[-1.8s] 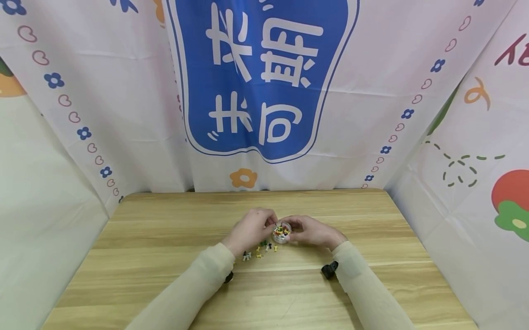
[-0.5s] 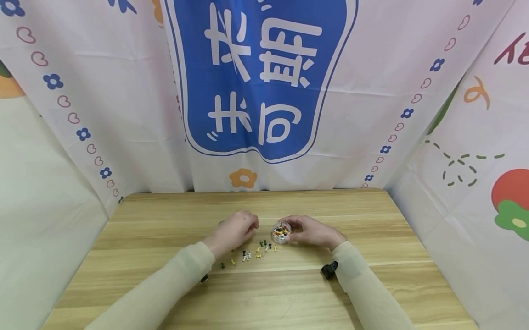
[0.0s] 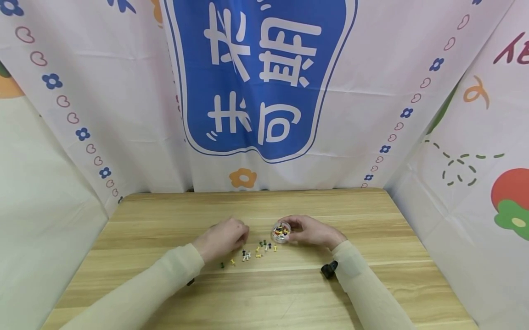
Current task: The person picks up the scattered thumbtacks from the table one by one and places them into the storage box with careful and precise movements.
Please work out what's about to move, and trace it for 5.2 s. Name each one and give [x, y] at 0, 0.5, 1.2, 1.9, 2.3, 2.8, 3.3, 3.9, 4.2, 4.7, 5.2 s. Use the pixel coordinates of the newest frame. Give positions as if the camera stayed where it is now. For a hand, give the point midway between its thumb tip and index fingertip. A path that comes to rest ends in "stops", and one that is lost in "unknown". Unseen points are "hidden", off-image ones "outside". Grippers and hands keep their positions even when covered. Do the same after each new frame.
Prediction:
red thumbtack: hidden hidden hidden [264, 230] [270, 229] [277, 228] [276, 233] stops
left hand: [235, 242] [231, 247] [239, 244] [256, 234] [266, 230] [270, 227] [264, 229] [251, 243] [251, 249] stops

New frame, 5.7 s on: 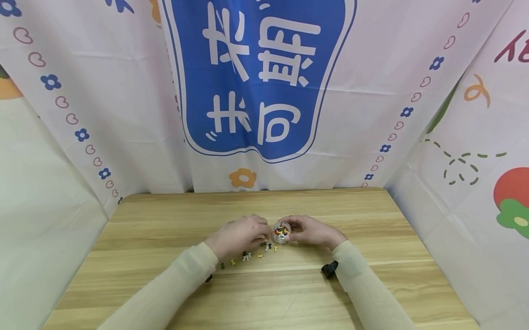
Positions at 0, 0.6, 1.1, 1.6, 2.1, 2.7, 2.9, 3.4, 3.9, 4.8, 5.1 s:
green thumbtack: [261, 244] [261, 244] [261, 244] [261, 244] [261, 244] [262, 245] [262, 245] hidden hidden [276, 228] hidden
left hand: [260, 241] [269, 233] [275, 232] [269, 232] [255, 241] [253, 247] [252, 247] [258, 239] [265, 231] [268, 227] [260, 233]

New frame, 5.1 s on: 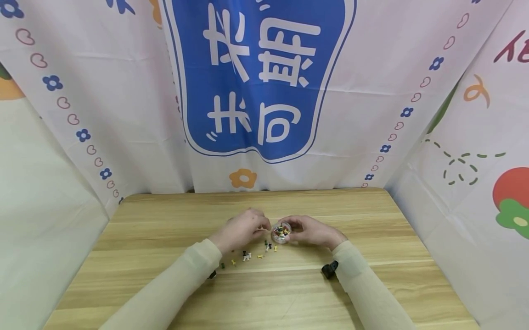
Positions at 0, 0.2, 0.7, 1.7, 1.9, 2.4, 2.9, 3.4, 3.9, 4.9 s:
green thumbtack: [266, 243] [266, 243] [267, 244] [265, 235] [265, 231] [274, 228] [280, 230] hidden hidden hidden
left hand: [261, 232] [259, 239] [261, 245] [261, 240] [261, 235] [270, 230] [275, 231] [266, 235] [259, 248] [258, 253]

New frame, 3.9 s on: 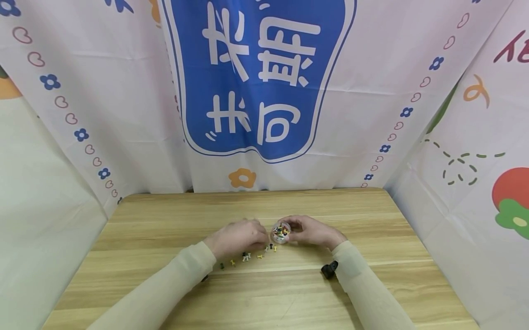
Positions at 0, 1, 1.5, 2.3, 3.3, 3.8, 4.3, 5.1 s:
white thumbtack: [267, 249] [268, 245] [268, 243] [278, 229] hidden hidden hidden hidden
left hand: [258, 248] [258, 253] [261, 243] [270, 231] [262, 244] [258, 255] [256, 256] [262, 246]

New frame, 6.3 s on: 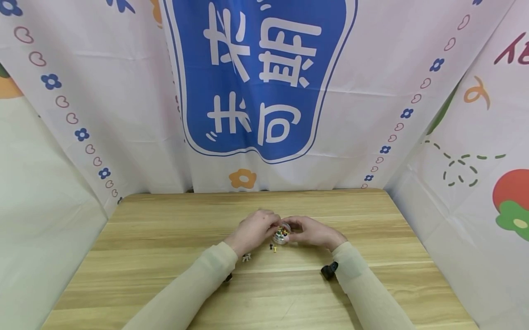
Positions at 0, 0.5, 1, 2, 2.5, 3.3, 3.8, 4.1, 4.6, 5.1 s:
white thumbtack: [249, 257] [249, 257] [249, 257] [249, 255] [250, 255] [264, 239] [273, 229] [280, 231] hidden hidden
left hand: [272, 228] [266, 233] [253, 248] [244, 256] [245, 255] [260, 237] [267, 231] [274, 230] [275, 229] [268, 242]

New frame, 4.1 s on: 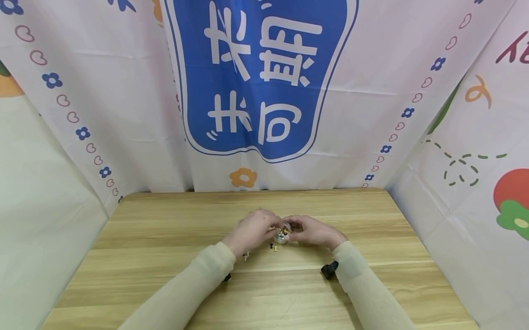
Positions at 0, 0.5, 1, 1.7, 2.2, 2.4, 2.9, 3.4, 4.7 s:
black thumbtack: [272, 246] [272, 246] [272, 246] [272, 246] [270, 247] [270, 244] [270, 236] [270, 229] [277, 231]
left hand: [274, 230] [275, 228] [269, 241] [266, 246] [262, 249] [262, 248] [261, 237] [264, 230] [268, 245]

